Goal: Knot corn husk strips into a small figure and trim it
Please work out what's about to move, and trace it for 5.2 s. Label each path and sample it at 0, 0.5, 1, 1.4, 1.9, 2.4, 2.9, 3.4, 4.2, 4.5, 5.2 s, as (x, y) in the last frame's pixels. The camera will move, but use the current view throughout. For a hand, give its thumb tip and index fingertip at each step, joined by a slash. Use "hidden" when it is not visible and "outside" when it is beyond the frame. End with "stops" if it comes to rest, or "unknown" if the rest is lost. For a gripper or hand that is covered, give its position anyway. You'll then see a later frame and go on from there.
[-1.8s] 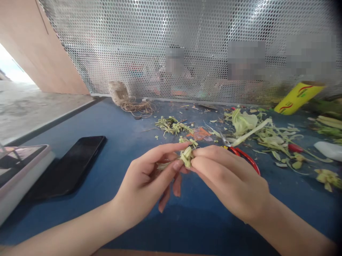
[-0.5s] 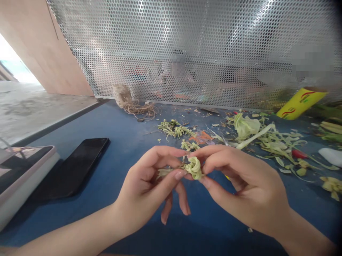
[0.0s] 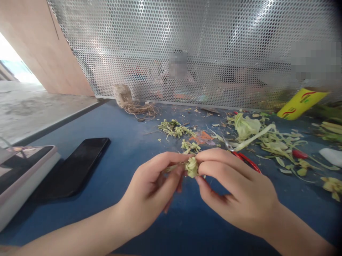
knotted corn husk figure: (192, 167) (185, 174) (183, 174) (190, 168) (192, 168) (185, 171) (181, 168) (177, 164) (183, 165) (179, 163) (179, 164)
left hand: (182, 168)/(190, 163) (182, 165)/(176, 185) (179, 164)/(182, 173) (189, 181)/(187, 168) (179, 177)/(189, 161) (183, 159)/(190, 167) (177, 154)/(185, 159) (172, 151)/(180, 158) stops
right hand: (203, 176)/(196, 177) (193, 184)/(185, 187) (196, 186)/(186, 190) (204, 177)/(194, 180) (204, 178)/(194, 179) (195, 180)/(184, 179) (192, 177)/(189, 181) (190, 156)/(187, 170) (195, 155)/(199, 181) (178, 171)/(187, 181) (182, 175)/(191, 182)

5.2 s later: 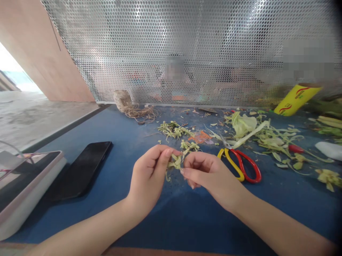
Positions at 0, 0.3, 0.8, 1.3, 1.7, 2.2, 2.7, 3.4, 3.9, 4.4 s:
knotted corn husk figure: (177, 161) (177, 162) (182, 163) (179, 161) (181, 160) (182, 160) (182, 161) (177, 170) (177, 162) (179, 162)
left hand: (168, 151)/(177, 157) (171, 151)/(179, 158) (177, 160)/(185, 160) (170, 150)/(176, 155) (174, 152)/(184, 158) (187, 164)/(186, 170) (189, 165)/(189, 163) (177, 153)/(179, 161) (170, 148)/(174, 157) (175, 153)/(179, 159)
right hand: (180, 172)/(189, 177) (184, 173)/(192, 177) (192, 172)/(195, 174) (192, 172)/(197, 175) (193, 171)/(201, 178) (189, 160)/(191, 157) (194, 162)/(192, 158) (195, 168)/(199, 164) (194, 157)/(201, 154) (182, 164)/(186, 174)

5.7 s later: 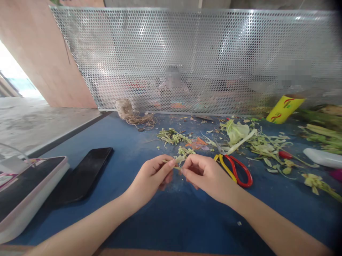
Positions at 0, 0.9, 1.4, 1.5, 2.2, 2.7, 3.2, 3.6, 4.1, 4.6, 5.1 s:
left hand: (175, 159)/(172, 174) (175, 164)/(184, 150) (171, 159)/(178, 165) (169, 156)/(178, 162) (181, 174)/(177, 176) (181, 173)/(176, 180) (173, 160)/(170, 176) (171, 168)/(177, 173) (172, 165)/(170, 157) (178, 172)/(173, 173) (171, 174)/(173, 181)
right hand: (183, 171)/(187, 177) (174, 170)/(175, 170) (174, 170)/(176, 170) (178, 163)/(174, 164) (184, 171)/(181, 175) (186, 170)/(184, 175) (181, 163)/(184, 167) (184, 165)/(196, 180) (187, 158)/(191, 174) (184, 167)/(184, 173) (176, 174)/(183, 169)

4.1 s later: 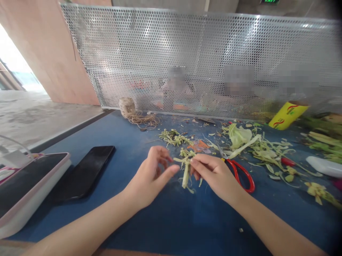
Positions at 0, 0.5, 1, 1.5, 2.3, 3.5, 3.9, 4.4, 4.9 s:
knotted corn husk figure: (186, 165) (182, 163) (180, 167) (184, 167) (184, 167) (178, 174) (178, 171) (177, 174) (183, 179)
left hand: (176, 166)/(174, 158) (181, 174)/(176, 175) (174, 175)/(176, 183) (178, 176)/(175, 186) (181, 170)/(183, 179) (180, 185)/(174, 167) (178, 184)/(176, 174) (188, 179)/(186, 174) (187, 184)/(186, 189)
right hand: (191, 160)/(195, 176) (188, 168)/(187, 175) (179, 175)/(186, 170) (181, 171)/(183, 172) (185, 172)/(184, 171) (179, 175)/(181, 182) (183, 173)/(185, 177) (185, 175)/(188, 179) (186, 170)/(192, 180)

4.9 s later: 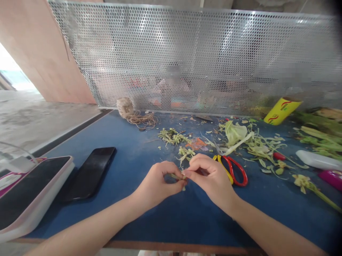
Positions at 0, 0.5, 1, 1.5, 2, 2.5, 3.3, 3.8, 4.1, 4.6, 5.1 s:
knotted corn husk figure: (182, 178) (177, 171) (177, 171) (181, 166) (184, 169) (185, 165) (182, 165) (182, 166) (181, 166) (183, 161) (184, 159)
left hand: (186, 182)/(185, 187) (183, 176)/(181, 176) (181, 175)/(180, 180) (179, 170)/(177, 155) (180, 174)/(179, 162) (177, 163)/(170, 154) (186, 177)/(179, 160) (176, 165)/(179, 171) (177, 168)/(176, 176) (170, 152)/(169, 163) (172, 155)/(170, 170)
right hand: (184, 170)/(190, 178) (183, 176)/(182, 181) (191, 172)/(191, 182) (182, 177)/(181, 172) (185, 175)/(188, 181) (185, 166)/(186, 171) (185, 163)/(181, 168) (189, 167)/(183, 168) (192, 166)/(184, 169) (191, 163)/(188, 168) (194, 166)/(187, 164)

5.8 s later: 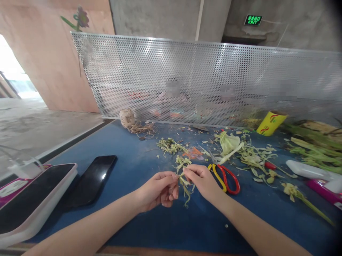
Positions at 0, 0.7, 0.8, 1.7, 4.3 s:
knotted corn husk figure: (182, 178) (177, 172) (177, 171) (177, 170) (164, 166)
red and yellow scissors: (218, 169) (218, 169) (218, 169) (218, 169) (219, 186)
left hand: (181, 176)/(173, 188) (176, 173)/(175, 184) (175, 172)/(177, 184) (177, 173)/(177, 182) (169, 171)/(164, 158)
right hand: (182, 169)/(192, 184) (180, 175)/(177, 175) (180, 175)/(177, 174) (179, 177)/(182, 184) (225, 204)/(216, 180)

